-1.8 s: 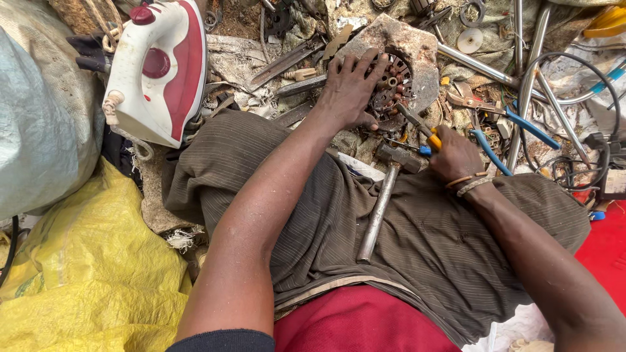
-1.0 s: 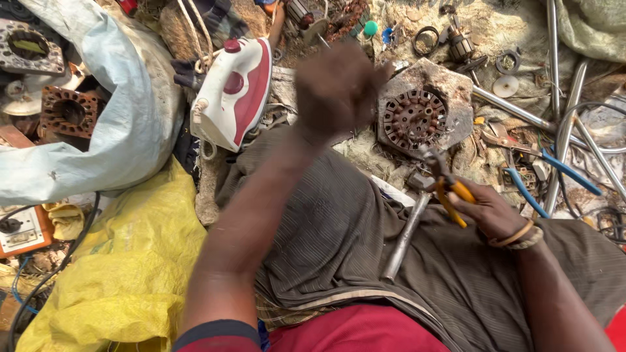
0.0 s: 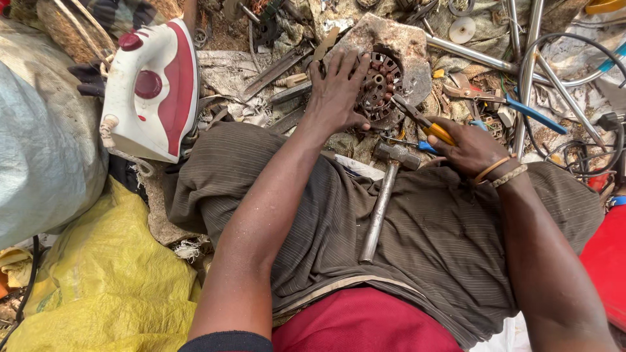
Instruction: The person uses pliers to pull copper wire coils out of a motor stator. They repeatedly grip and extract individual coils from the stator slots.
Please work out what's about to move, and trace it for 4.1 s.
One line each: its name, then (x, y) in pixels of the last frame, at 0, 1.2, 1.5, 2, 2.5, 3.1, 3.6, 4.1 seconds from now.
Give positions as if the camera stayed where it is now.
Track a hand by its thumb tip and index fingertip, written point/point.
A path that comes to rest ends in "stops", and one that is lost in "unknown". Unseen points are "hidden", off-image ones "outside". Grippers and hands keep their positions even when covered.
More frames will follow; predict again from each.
yellow-handled pliers: (428, 126) (426, 129) (421, 124) (419, 129) (412, 146) (435, 112) (423, 109) (440, 96)
left hand: (364, 128)/(364, 55) (369, 126)/(369, 52) (369, 127)/(368, 53) (368, 126)/(368, 54) (388, 95)/(370, 104) (350, 86)/(340, 84) (341, 72)/(341, 72) (355, 85)/(347, 60)
right hand: (429, 142)/(431, 124) (433, 136)/(437, 130) (419, 136)/(417, 125) (431, 131)/(430, 122) (402, 162)/(405, 135) (434, 127)/(438, 106) (425, 116)/(433, 112) (441, 110)/(447, 93)

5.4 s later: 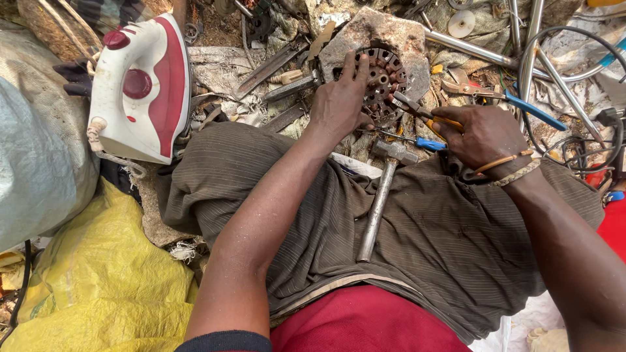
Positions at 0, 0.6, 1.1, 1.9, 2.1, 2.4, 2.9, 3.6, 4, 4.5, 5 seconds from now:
yellow-handled pliers: (430, 116) (431, 122) (433, 122) (432, 148) (422, 132) (434, 126) (400, 149) (439, 109) (433, 117) (437, 119) (438, 115)
round motor stator with copper coils: (376, 82) (377, 86) (376, 85) (380, 97) (376, 80) (375, 87) (379, 87) (377, 87) stops
left hand: (369, 121)/(361, 55) (367, 106)/(365, 55) (373, 112)/(365, 51) (367, 109)/(370, 47) (358, 96)/(366, 47) (363, 97)/(359, 52) (357, 60)/(363, 65) (357, 107)/(358, 55) (342, 76)/(353, 52) stops
right hand: (436, 126)/(437, 118) (433, 126)/(430, 114) (443, 136)/(442, 116) (428, 144)/(435, 156) (426, 148)/(428, 144) (443, 142)/(452, 138) (404, 169)/(398, 152) (447, 126)/(454, 112) (446, 124)/(448, 113) (439, 132)/(432, 113) (435, 139)/(440, 134)

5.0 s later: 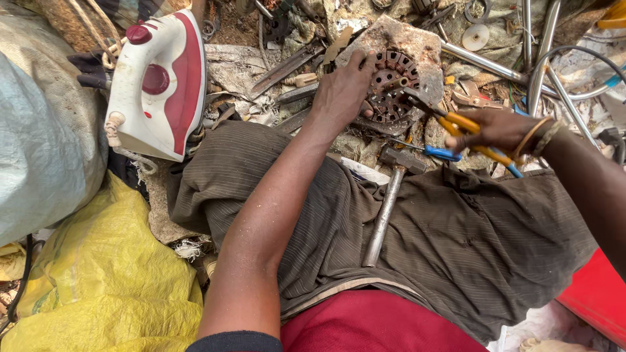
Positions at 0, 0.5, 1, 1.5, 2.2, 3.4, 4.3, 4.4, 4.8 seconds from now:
yellow-handled pliers: (450, 121) (434, 117) (405, 151) (418, 133) (470, 110) (451, 121) (453, 112) (453, 110) (441, 125)
left hand: (355, 75)/(368, 51) (363, 83)/(369, 51) (392, 75)/(383, 106) (380, 52)/(366, 88) (392, 117)/(358, 67) (368, 90)/(374, 52) (367, 86)/(373, 51) (370, 88)/(373, 50) (368, 83)/(375, 50)
right hand: (446, 145)/(450, 140) (451, 123)/(456, 122) (402, 170)/(403, 141) (422, 154)/(420, 125) (465, 132)/(471, 111) (457, 125)/(460, 116) (464, 137)/(463, 120) (465, 130)/(464, 119) (456, 133)/(461, 124)

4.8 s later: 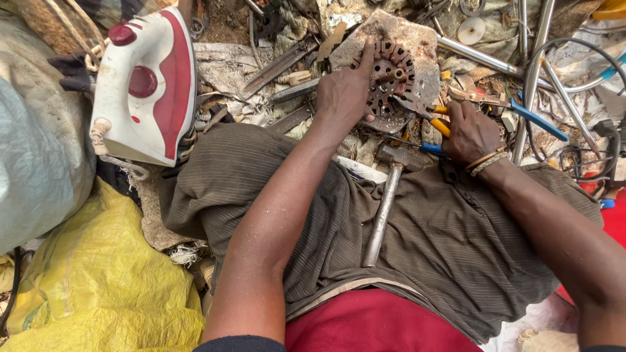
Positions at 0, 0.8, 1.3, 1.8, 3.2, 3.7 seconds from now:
yellow-handled pliers: (432, 115) (409, 148) (460, 121) (449, 134) (438, 123) (433, 120)
round motor stator with copper coils: (382, 78) (392, 89) (383, 73) (387, 83) stops
left hand: (359, 74)/(365, 40) (414, 90)/(404, 96) (360, 97)/(341, 59) (347, 92)/(361, 44) (341, 73)/(358, 42) (344, 73)/(360, 39)
right hand: (448, 123)/(453, 114) (406, 168)/(405, 168) (457, 141)/(450, 130) (458, 136)/(461, 129) (440, 145)/(441, 134) (437, 130)/(454, 120)

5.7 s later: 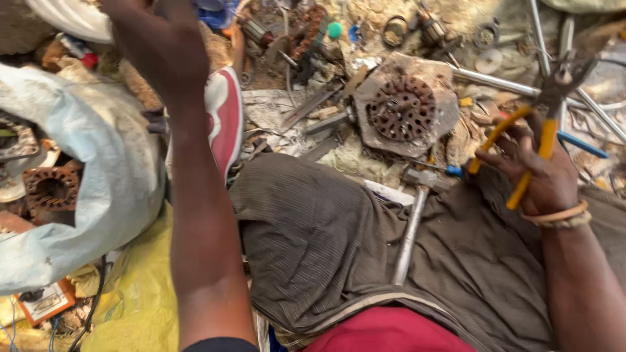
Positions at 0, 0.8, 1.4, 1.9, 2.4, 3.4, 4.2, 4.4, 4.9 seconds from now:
yellow-handled pliers: (533, 122) (527, 130) (517, 125) (516, 134) (476, 136) (486, 149) (469, 149) (465, 156) (462, 157)
round motor stator with copper coils: (402, 109) (405, 112) (413, 116) (413, 116) (398, 111) (398, 123) (404, 119) stops
right hand: (521, 147)/(514, 112) (524, 137)/(520, 112) (511, 134)/(503, 114) (507, 143)/(506, 123) (475, 156)/(478, 133) (485, 166)/(490, 150) (474, 162)/(477, 148) (475, 167)/(487, 161) (461, 170)/(473, 171)

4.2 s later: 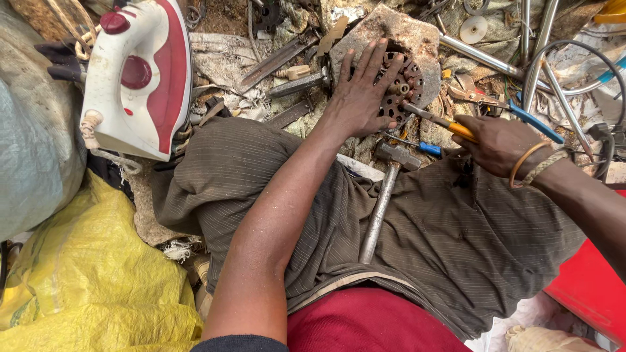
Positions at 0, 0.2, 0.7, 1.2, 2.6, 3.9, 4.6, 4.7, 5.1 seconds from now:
yellow-handled pliers: (450, 126) (442, 131) (436, 131) (426, 136) (423, 141) (450, 131) (438, 134) (441, 122) (444, 129)
round motor stator with copper coils: (391, 86) (393, 86) (390, 90) (391, 92) (385, 104) (390, 91) (392, 90) (390, 79) (392, 83)
left hand: (397, 129)/(397, 58) (398, 128)/(399, 58) (393, 127)/(396, 59) (387, 132)/(398, 59) (385, 135)/(388, 67) (388, 137)/(404, 58) (390, 140)/(408, 62) (393, 141)/(410, 63) (387, 135)/(408, 58)
right hand: (455, 142)/(456, 125) (452, 145)/(462, 138) (435, 146)/(444, 146) (418, 153)/(436, 151) (424, 154)/(437, 150) (457, 137)/(463, 129) (435, 142)/(450, 120) (435, 141)/(439, 114) (437, 145)/(448, 146)

